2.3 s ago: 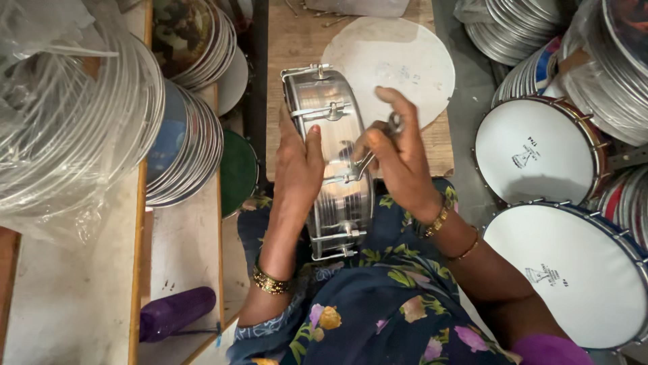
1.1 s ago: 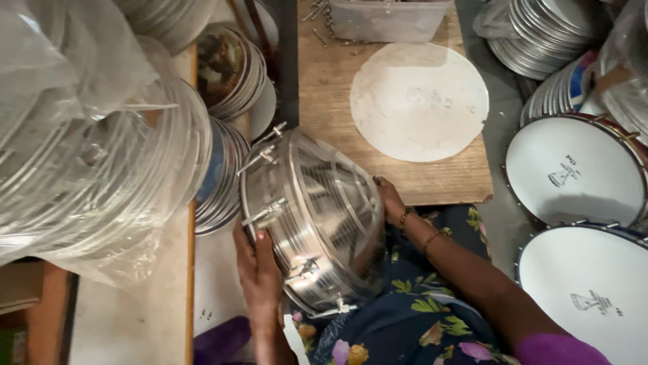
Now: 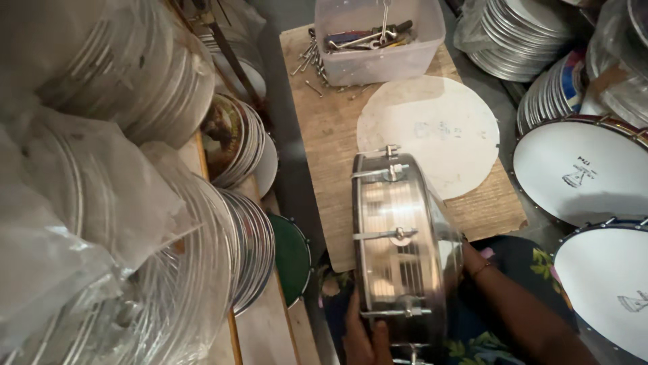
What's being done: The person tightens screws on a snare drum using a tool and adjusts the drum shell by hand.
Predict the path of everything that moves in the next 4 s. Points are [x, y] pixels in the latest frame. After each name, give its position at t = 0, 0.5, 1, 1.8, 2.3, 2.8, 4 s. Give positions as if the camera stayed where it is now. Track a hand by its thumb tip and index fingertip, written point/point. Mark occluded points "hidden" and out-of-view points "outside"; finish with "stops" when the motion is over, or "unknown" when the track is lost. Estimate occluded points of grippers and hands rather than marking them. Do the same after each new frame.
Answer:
steel snare drum: [403, 253] [395, 246] [403, 258] [394, 261] [407, 260] [410, 252] [422, 261]
small metal wrench: hidden hidden [483, 218] [478, 306] [454, 255] [487, 319] [524, 289]
left hand: [378, 319]/[354, 292] [390, 299]/[354, 273] [393, 298]/[359, 287] [395, 300]/[366, 294] [406, 304]/[379, 295] [410, 300]/[382, 288] [418, 313]/[399, 308]
right hand: [429, 225]/[419, 229] [421, 209]/[416, 200] [491, 199]/[482, 188] [472, 307]/[471, 292] [446, 230]/[436, 217] [486, 319]/[486, 327] [520, 272]/[519, 250]

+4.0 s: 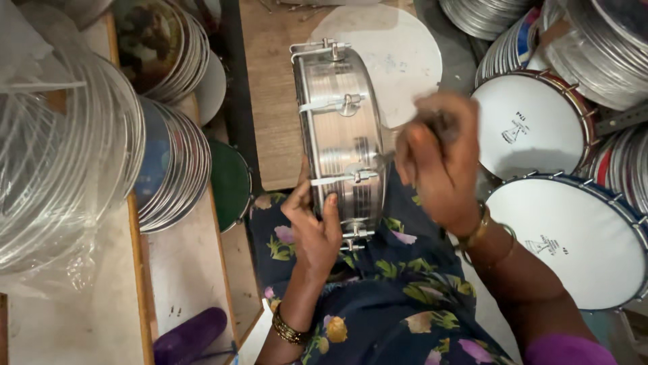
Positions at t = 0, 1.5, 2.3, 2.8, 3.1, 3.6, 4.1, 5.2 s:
small metal wrench: [413, 142] [373, 129] [377, 140] [387, 187] [397, 158] [392, 198] [389, 145] [405, 155]
left hand: [330, 194]/[310, 184] [329, 185]/[305, 169] [334, 193]/[313, 183] [334, 196]/[313, 188] [345, 210]/[325, 188] [338, 206]/[313, 197] [341, 207]/[320, 195] [334, 197]/[307, 180]
right hand: [412, 124]/[415, 100] [360, 106]/[357, 85] [376, 126]/[374, 108] [395, 187]/[393, 187] [393, 139]/[389, 123] [399, 201]/[396, 203] [383, 123]/[377, 108] [406, 141]/[409, 120]

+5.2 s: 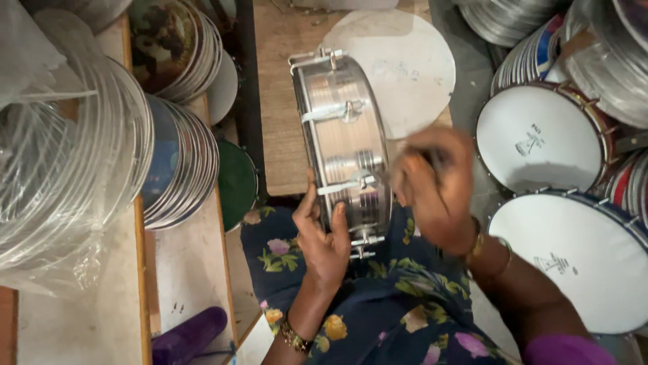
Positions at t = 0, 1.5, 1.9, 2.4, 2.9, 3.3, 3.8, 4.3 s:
steel snare drum: [343, 150] [339, 174] [348, 181] [347, 179] stops
small metal wrench: [409, 168] [399, 231] [453, 235] [400, 214] [429, 165] [410, 194] [423, 217] [387, 165]
left hand: [339, 205]/[313, 187] [329, 193]/[288, 162] [342, 219]/[313, 192] [349, 226]/[320, 201] [350, 231]/[322, 208] [354, 236]/[328, 215] [346, 236]/[318, 215] [355, 239]/[329, 216]
right hand: [411, 154]/[415, 134] [394, 230]/[396, 219] [459, 231]/[484, 226] [407, 220]/[410, 219] [437, 144]/[439, 122] [407, 186]/[406, 166] [429, 221]/[424, 204] [381, 142]/[369, 129]

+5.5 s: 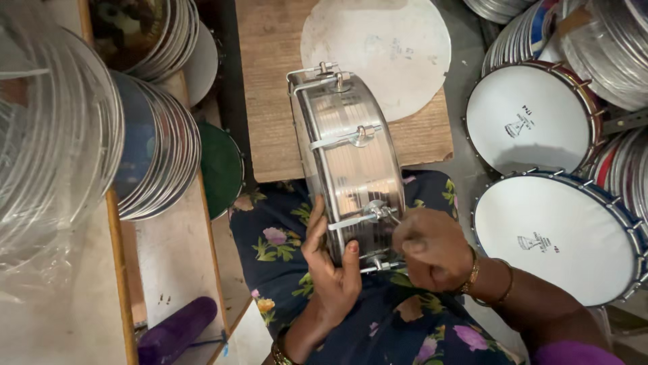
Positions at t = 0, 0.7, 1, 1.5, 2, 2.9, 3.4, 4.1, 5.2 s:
steel snare drum: [348, 167] [347, 170] [347, 168] [349, 168] [350, 168] [364, 171] [345, 172] [350, 166] [362, 163]
small metal wrench: [405, 228] [432, 240] [419, 212] [435, 224] [419, 175] [442, 181] [433, 207] [452, 169] [426, 224]
left hand: [351, 241]/[323, 216] [349, 238]/[323, 216] [349, 238]/[323, 216] [353, 239]/[327, 217] [357, 239]/[332, 214] [375, 235]/[352, 207] [365, 231]/[338, 202] [373, 225]/[345, 199] [371, 235]/[338, 197]
right hand: [408, 235]/[401, 240] [424, 236]/[436, 227] [420, 200]/[425, 187] [434, 220]/[443, 205] [416, 153]/[411, 136] [428, 172]/[430, 155] [441, 199]/[444, 199] [472, 144]/[450, 167] [442, 263]/[446, 244]

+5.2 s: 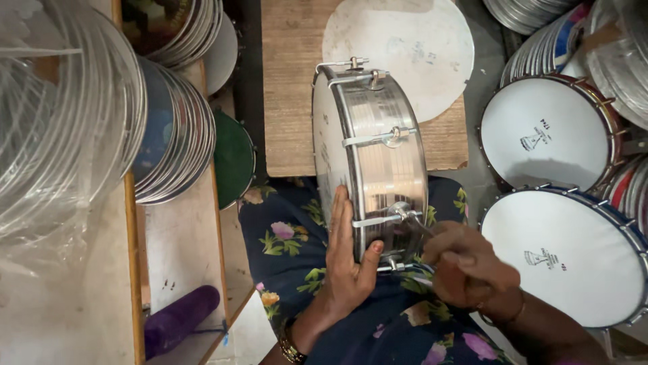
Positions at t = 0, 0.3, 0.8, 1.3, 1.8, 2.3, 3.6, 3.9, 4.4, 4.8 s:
steel snare drum: [371, 167] [368, 169] [370, 170] [371, 167] [371, 171] [368, 166] [373, 172] [380, 184] [350, 184] [305, 192]
small metal wrench: [433, 235] [451, 202] [476, 222] [445, 235] [477, 219] [449, 224] [440, 183] [440, 198] [446, 180] [382, 232]
left hand: [375, 241]/[344, 200] [374, 244]/[345, 204] [369, 242]/[337, 201] [370, 241]/[339, 201] [371, 246]/[343, 205] [369, 244]/[339, 203] [374, 236]/[342, 188] [384, 175]/[317, 127] [322, 179]/[290, 138] [260, 200]/[233, 177]
right hand: [448, 275]/[454, 258] [454, 190]/[457, 176] [483, 213]/[493, 196] [436, 232]/[440, 228] [479, 203]/[493, 185] [447, 218]/[453, 207] [430, 165]/[429, 148] [431, 186]/[431, 164] [448, 165]/[449, 151] [379, 198]/[377, 220]

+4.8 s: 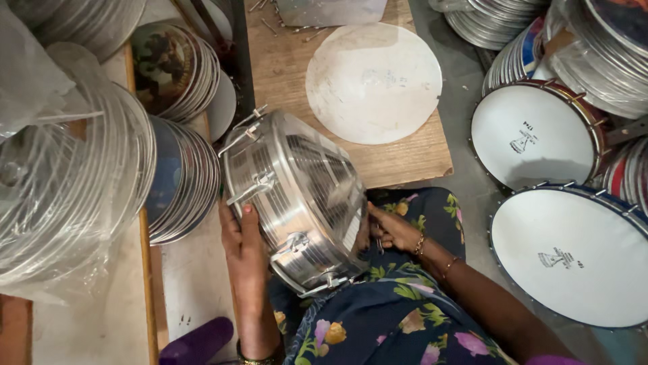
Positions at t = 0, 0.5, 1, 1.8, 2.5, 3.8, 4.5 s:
steel snare drum: [296, 201] [304, 189] [347, 167] [359, 157] stops
small metal wrench: [378, 235] [392, 200] [406, 163] [420, 205] [433, 197] [408, 156] [418, 182]
left hand: [248, 205]/[226, 190] [265, 213]/[242, 186] [323, 192]/[299, 164] [363, 207]/[333, 177] [364, 212]/[338, 203] [357, 212]/[336, 180] [355, 214]/[332, 181]
right hand: [371, 203]/[372, 224] [369, 190]/[369, 208] [401, 160]/[406, 151] [436, 207]/[444, 199] [443, 187]/[455, 178] [399, 135]/[394, 126] [421, 175]/[424, 162]

